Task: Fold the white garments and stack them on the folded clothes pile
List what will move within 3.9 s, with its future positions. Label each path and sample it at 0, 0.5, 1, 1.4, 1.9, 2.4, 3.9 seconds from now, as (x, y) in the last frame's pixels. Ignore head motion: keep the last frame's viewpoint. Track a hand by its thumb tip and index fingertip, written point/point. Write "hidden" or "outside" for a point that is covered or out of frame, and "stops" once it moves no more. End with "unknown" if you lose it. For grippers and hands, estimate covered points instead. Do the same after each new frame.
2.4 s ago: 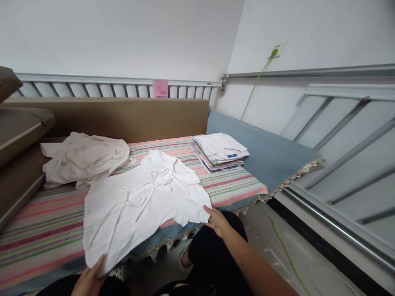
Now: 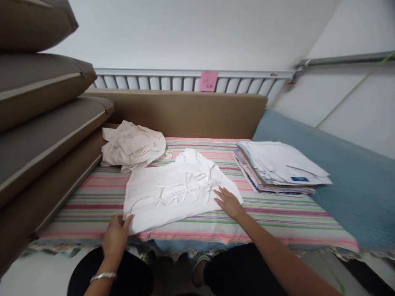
left hand: (131, 215)/(124, 216) (132, 223)/(130, 225) (129, 223)/(125, 222) (143, 219)/(136, 207) (156, 212)/(153, 201) (140, 175)/(142, 170) (135, 188)/(138, 188)
right hand: (217, 199)/(215, 191) (232, 188)/(234, 190) (239, 199)/(241, 197) (225, 196)/(225, 186) (208, 205)/(208, 193) (197, 158)/(194, 156) (208, 177)/(202, 177)

